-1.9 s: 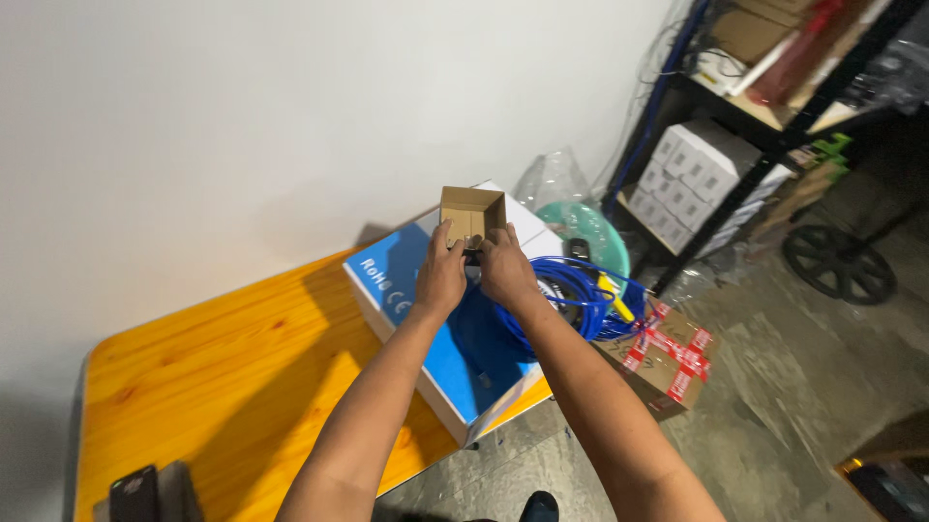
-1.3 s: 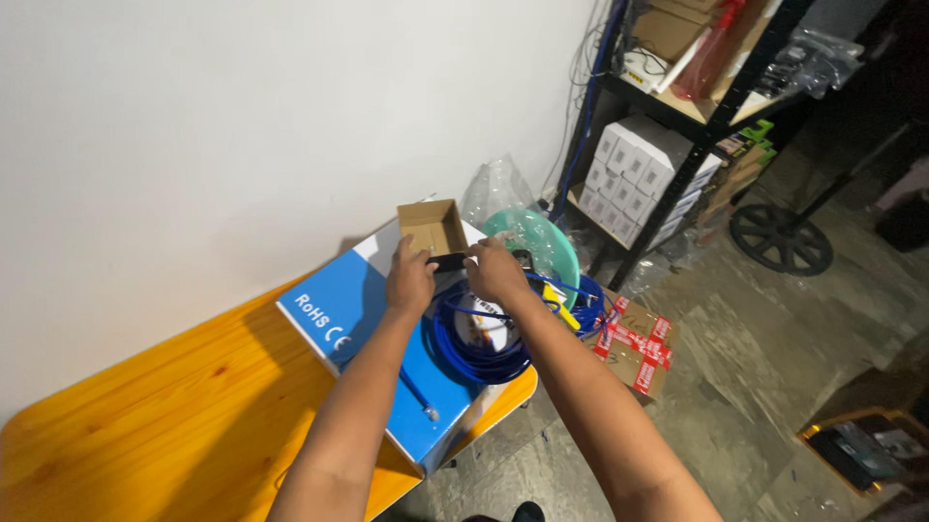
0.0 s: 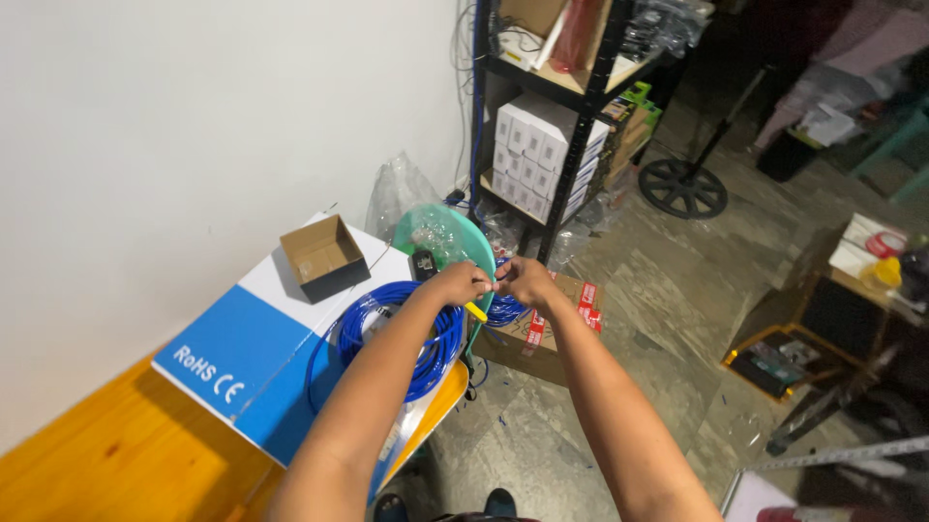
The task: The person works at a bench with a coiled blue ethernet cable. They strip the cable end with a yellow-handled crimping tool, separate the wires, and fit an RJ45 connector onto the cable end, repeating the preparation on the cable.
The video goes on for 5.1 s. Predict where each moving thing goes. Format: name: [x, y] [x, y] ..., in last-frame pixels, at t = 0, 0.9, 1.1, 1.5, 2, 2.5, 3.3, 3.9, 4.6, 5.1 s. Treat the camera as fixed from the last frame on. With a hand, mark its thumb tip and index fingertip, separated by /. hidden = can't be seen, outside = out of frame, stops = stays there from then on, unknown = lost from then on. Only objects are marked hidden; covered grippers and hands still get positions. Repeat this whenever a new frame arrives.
left hand: [494, 288]/[493, 290] [507, 286]/[510, 280] [505, 282]/[508, 276] [501, 294]/[505, 288] [496, 285]/[502, 277] [496, 282]/[502, 275] [506, 296]/[507, 289] [500, 293]/[504, 286] stops
right hand: [493, 289]/[496, 276] [527, 263]/[542, 250] [519, 264]/[515, 270] [508, 277]/[507, 281] [507, 281]/[505, 279] [502, 283]/[501, 282] [509, 281]/[511, 281] [523, 266]/[514, 268] [499, 290]/[504, 284] [509, 285]/[509, 281]

